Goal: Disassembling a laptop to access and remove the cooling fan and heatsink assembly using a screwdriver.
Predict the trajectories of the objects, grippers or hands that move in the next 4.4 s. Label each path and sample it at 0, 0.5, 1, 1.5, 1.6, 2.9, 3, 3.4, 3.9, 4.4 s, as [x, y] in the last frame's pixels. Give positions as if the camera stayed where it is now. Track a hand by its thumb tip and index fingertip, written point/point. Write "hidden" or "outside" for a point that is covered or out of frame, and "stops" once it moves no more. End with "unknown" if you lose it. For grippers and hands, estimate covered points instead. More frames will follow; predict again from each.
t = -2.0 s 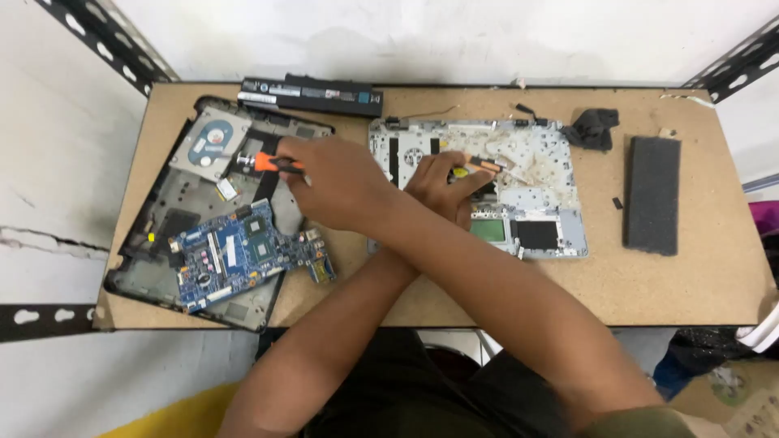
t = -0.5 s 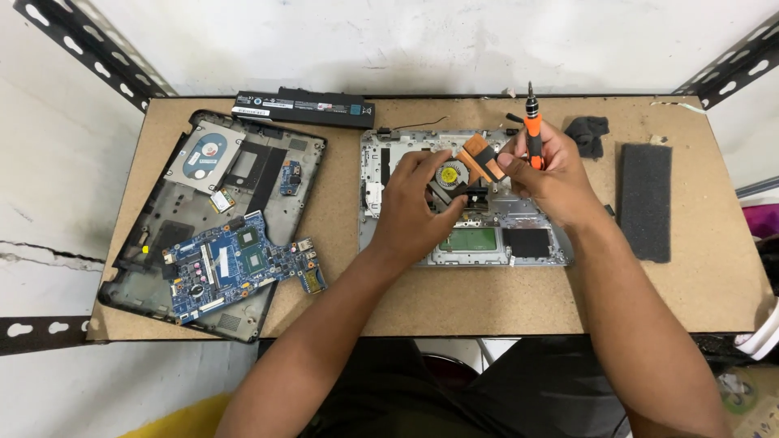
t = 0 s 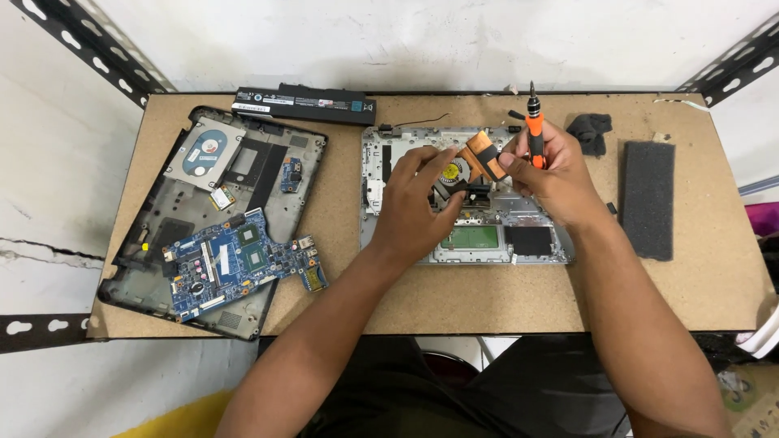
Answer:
orange and black screwdriver: [534, 131] [539, 125] [530, 129] [529, 129] [534, 125] [549, 124] [553, 119] [618, 94] [621, 100] [587, 110]
copper heatsink and fan assembly: [467, 167] [468, 161] [465, 162] [461, 154] [462, 150] [479, 166] [483, 163] [539, 131] [552, 130] [536, 143]
left hand: [460, 190]/[456, 147] [454, 184]/[447, 142] [454, 185]/[449, 141] [452, 184]/[435, 136] [455, 182]/[438, 136] [449, 171]/[443, 146] [449, 173]/[445, 150] [458, 188]/[460, 168] [463, 196]/[460, 181] [466, 203]/[465, 187]
right hand: [499, 158]/[519, 154] [512, 147]/[519, 146] [505, 156]/[506, 136] [503, 154]/[502, 134] [507, 155]/[507, 132] [514, 139]/[523, 143] [517, 134]/[524, 141] [586, 104]/[591, 101] [597, 118]/[601, 107] [575, 128]/[571, 118]

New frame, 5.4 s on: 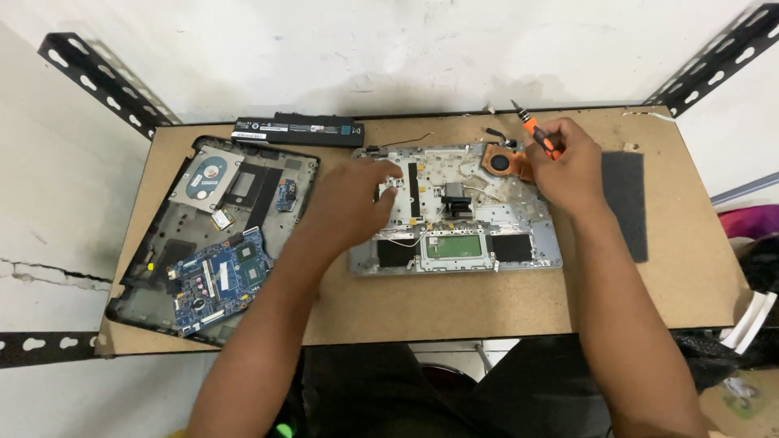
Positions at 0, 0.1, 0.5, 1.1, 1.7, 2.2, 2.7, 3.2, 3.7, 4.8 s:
orange and black screwdriver: [537, 131] [530, 135] [517, 145] [513, 158] [514, 159] [515, 158] [516, 157] [514, 157] [520, 143] [380, 106]
copper heatsink and fan assembly: [508, 163] [507, 162] [501, 162] [496, 162] [494, 163] [493, 162] [495, 162] [493, 163] [499, 163] [491, 151]
blue motherboard: [222, 280] [222, 280] [222, 280] [222, 280] [246, 282] [219, 285] [209, 285] [211, 277] [204, 268] [204, 268]
black laptop bottom cover: [209, 241] [209, 241] [209, 241] [209, 241] [213, 239] [199, 237] [193, 235] stops
left hand: [390, 189]/[400, 175] [373, 183]/[384, 173] [343, 165]/[352, 157] [302, 283]/[303, 218] [277, 312]/[270, 242] [243, 312]/[239, 251] [236, 314]/[245, 259] [262, 285]/[269, 250] [336, 179]/[352, 164] [374, 140]/[377, 138]
right hand: [531, 144]/[536, 136] [528, 148]/[531, 140] [520, 159]/[526, 153] [510, 168]/[525, 163] [505, 168]/[523, 166] [506, 167]/[526, 167] [508, 165]/[531, 166] [512, 168]/[528, 164] [514, 154]/[525, 145] [371, 113]/[369, 100]

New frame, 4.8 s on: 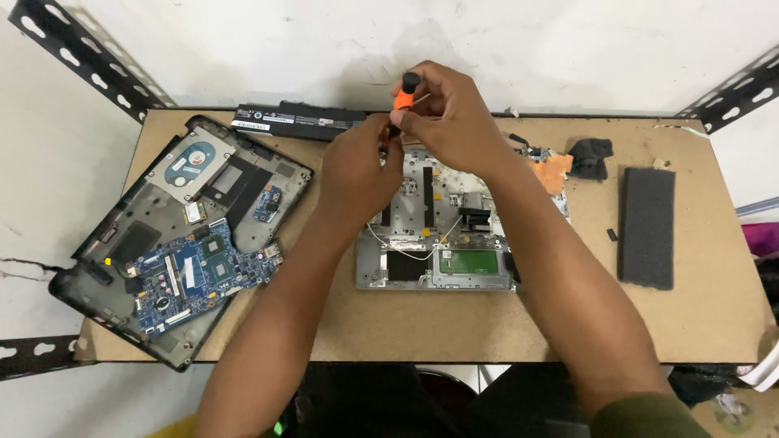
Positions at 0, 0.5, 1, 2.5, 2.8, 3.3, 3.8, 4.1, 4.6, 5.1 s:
orange and black screwdriver: [403, 103] [398, 115] [388, 121] [388, 118] stops
left hand: [393, 140]/[395, 137] [381, 138]/[385, 126] [374, 142]/[384, 126] [384, 137]/[389, 126] [388, 138]/[385, 118] [394, 112]/[384, 137] [399, 115]/[385, 137] [398, 116]/[389, 138] [397, 116]/[387, 140] [391, 122]/[391, 132]
right hand: [393, 111]/[392, 96] [390, 107]/[388, 101] [379, 119]/[375, 108] [379, 114]/[376, 105] [380, 118]/[370, 83] [384, 96]/[369, 76] [380, 96]/[385, 94] stops

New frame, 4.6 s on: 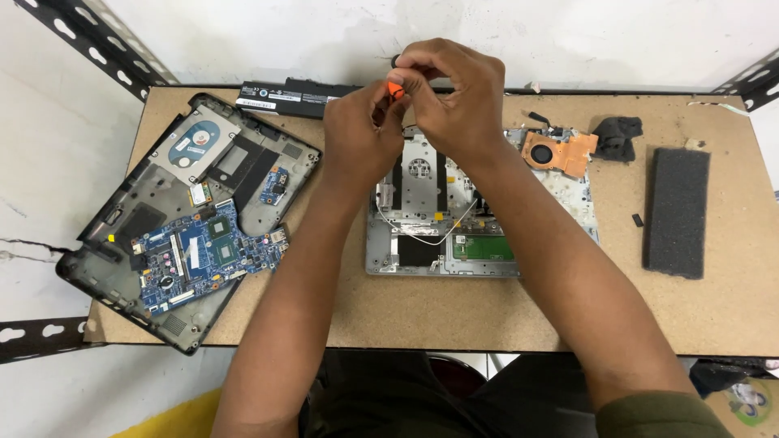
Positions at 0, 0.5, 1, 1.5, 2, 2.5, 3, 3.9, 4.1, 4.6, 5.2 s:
orange and black screwdriver: [394, 91] [395, 93] [394, 98] [397, 96] [397, 96] [387, 103] [391, 96] [390, 103] [390, 101] [386, 109] [388, 102]
left hand: [411, 92]/[399, 120] [404, 99]/[404, 111] [402, 103]/[395, 111] [403, 103]/[399, 111] [414, 100]/[391, 116] [400, 100]/[378, 116] [394, 106]/[400, 108] [399, 107]/[398, 79] [396, 103]/[397, 92] [400, 98]/[384, 99] [401, 98]/[396, 98]
right hand: [391, 67]/[396, 69] [391, 66]/[396, 70] [386, 72]/[393, 76] [391, 69]/[398, 75] [395, 70]/[400, 76] [380, 76]/[383, 84] [385, 68]/[393, 80] [380, 76]/[386, 83] [382, 76]/[388, 79] [377, 91]/[383, 88] [380, 86]/[388, 83]

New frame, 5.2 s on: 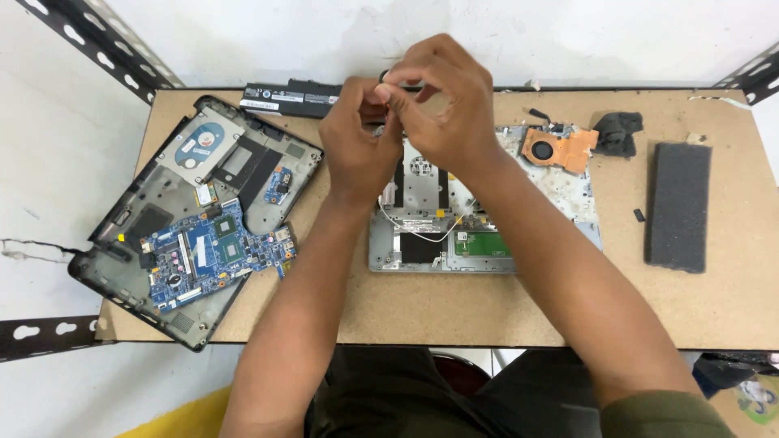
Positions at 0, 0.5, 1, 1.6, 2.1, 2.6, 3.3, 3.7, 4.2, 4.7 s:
orange and black screwdriver: [386, 101] [381, 94] [389, 83] [391, 69] [394, 79] [397, 92] [403, 99] [396, 90] [391, 103] [386, 102]
left hand: [398, 97]/[394, 97] [390, 88]/[389, 56] [399, 81]/[390, 43] [394, 70]/[381, 21] [397, 82]/[397, 29] [407, 88]/[406, 50] [418, 93]/[412, 87] [405, 96]/[405, 75] [412, 90]/[410, 90] [408, 94]/[404, 100]
right hand: [378, 85]/[385, 83] [379, 84]/[378, 73] [388, 95]/[379, 55] [251, 426]/[260, 414] unknown

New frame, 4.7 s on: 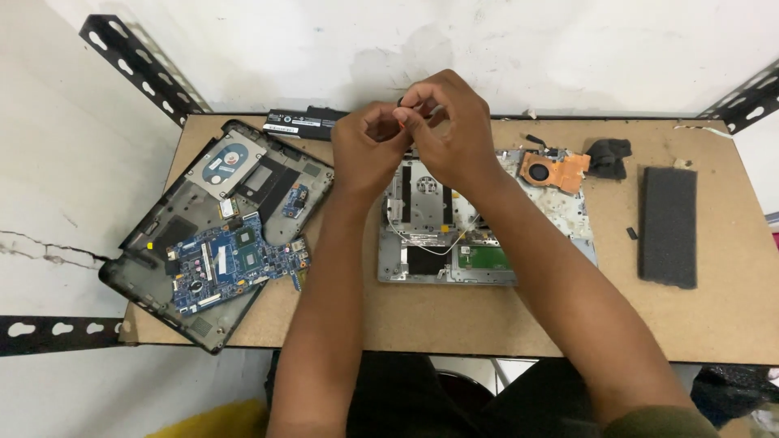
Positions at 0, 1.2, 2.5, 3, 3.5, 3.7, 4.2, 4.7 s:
orange and black screwdriver: [400, 122] [397, 122] [418, 118] [417, 119] [414, 125] stops
left hand: [420, 115]/[415, 120] [411, 117]/[415, 107] [413, 129]/[420, 111] [417, 129]/[421, 112] [429, 131]/[419, 130] [428, 132]/[418, 131] [424, 133]/[421, 126] [428, 127]/[413, 130]
right hand: [396, 110]/[403, 109] [396, 109]/[402, 110] [417, 102]/[426, 98] [413, 108]/[422, 95] [420, 115]/[418, 107] [422, 119]/[412, 92] [405, 120]/[426, 112] [408, 119]/[426, 111]

